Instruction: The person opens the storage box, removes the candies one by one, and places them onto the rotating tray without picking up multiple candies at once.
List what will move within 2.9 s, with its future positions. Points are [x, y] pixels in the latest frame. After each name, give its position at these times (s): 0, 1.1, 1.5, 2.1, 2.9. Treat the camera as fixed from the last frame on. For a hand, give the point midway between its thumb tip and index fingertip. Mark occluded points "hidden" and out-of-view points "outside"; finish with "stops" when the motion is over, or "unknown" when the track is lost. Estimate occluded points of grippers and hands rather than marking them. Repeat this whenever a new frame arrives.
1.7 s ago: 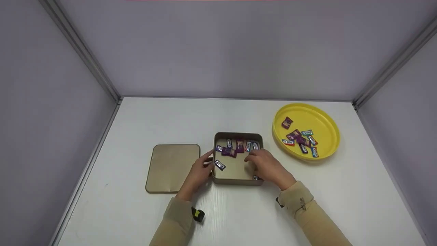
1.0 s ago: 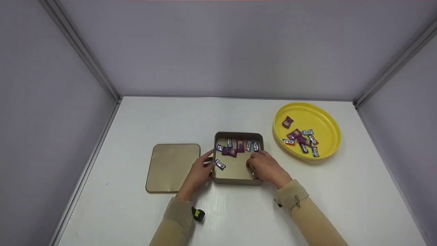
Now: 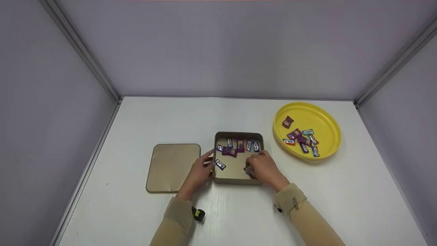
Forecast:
small blue-and-white wrapped candy: [248, 170] [246, 165] [246, 164] [245, 162] [255, 151]
right hand: [247, 168] [245, 163] [246, 162] [246, 160] [258, 151]

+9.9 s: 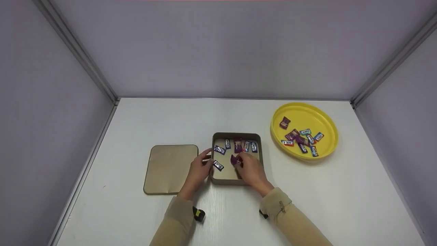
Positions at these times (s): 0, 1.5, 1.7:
purple wrapped candy: [236, 161] [251, 147] [255, 146]
right hand: [236, 161] [252, 151] [258, 149]

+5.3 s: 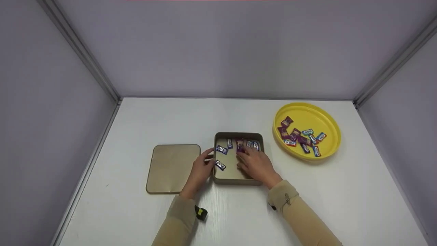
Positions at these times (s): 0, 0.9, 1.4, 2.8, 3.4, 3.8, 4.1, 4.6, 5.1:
purple wrapped candy: [240, 146] [239, 152] [238, 156] [241, 159] [241, 159] [239, 163] [238, 163] [239, 164] [239, 160]

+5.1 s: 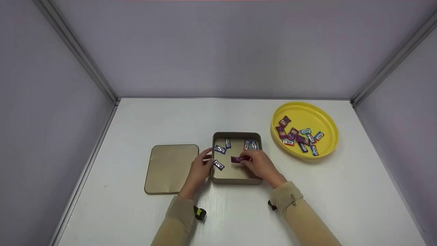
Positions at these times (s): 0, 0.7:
purple wrapped candy: [237, 160] [272, 140]
right hand: [239, 160] [276, 141]

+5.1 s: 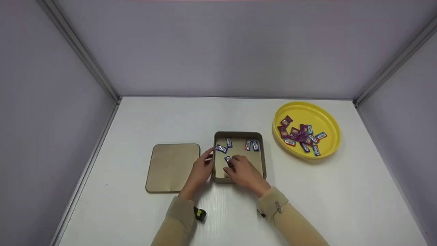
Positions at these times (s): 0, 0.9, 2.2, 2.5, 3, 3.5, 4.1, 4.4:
small blue-and-white wrapped candy: [229, 161] [237, 158] [238, 161] [237, 161] [236, 159] [240, 159] [259, 153] [272, 147]
right hand: [225, 166] [234, 160] [238, 161] [233, 158] [235, 159] [238, 158] [258, 152] [272, 147]

